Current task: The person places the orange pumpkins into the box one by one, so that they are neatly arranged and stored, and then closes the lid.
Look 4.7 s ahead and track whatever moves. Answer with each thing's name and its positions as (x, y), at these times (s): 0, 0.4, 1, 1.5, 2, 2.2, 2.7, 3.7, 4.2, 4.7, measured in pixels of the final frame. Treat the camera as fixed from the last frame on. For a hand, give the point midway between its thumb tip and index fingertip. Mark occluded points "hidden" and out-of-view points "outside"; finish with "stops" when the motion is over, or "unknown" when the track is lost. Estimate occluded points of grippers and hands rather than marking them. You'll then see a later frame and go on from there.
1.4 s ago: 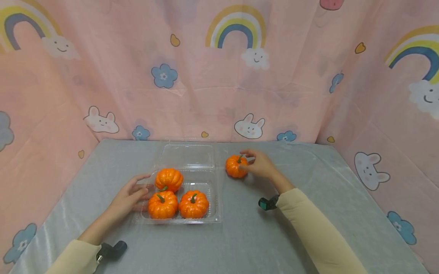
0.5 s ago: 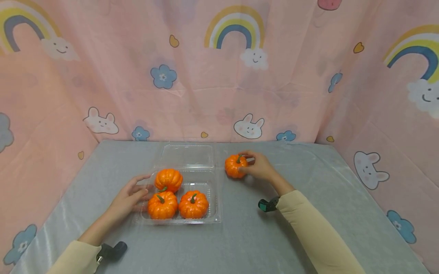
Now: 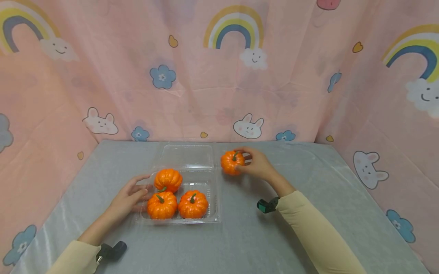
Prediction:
small orange pumpkin: (233, 163) (228, 161) (215, 164) (204, 169) (200, 175) (200, 176) (198, 178) stops
right hand: (241, 159) (236, 157) (223, 161) (212, 167) (208, 175) (207, 177) (206, 179) (206, 178) (207, 174) (219, 155)

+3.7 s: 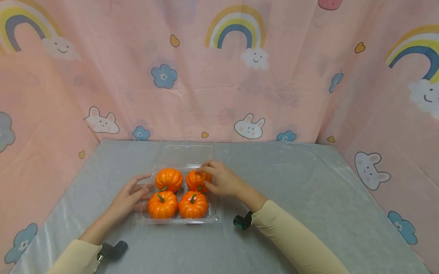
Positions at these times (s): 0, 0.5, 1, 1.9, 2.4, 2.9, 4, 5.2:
clear plastic box lid: (187, 155) (187, 155) (187, 155) (186, 155) (187, 154) (187, 152) (186, 141) (185, 140)
right hand: (207, 177) (207, 174) (220, 155) (221, 156) (221, 155) (222, 154) (224, 151) (227, 148)

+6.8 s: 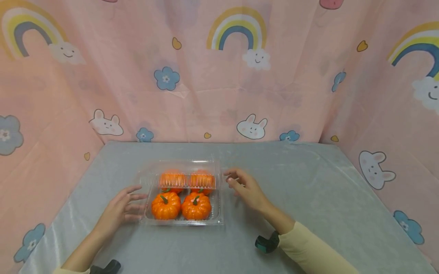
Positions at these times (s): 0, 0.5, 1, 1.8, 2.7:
clear plastic box lid: (180, 173) (182, 187) (183, 193) (183, 194) hidden
left hand: (146, 189) (146, 192) (151, 200) (154, 203) unknown
right hand: (231, 177) (230, 190) (227, 207) (227, 211) unknown

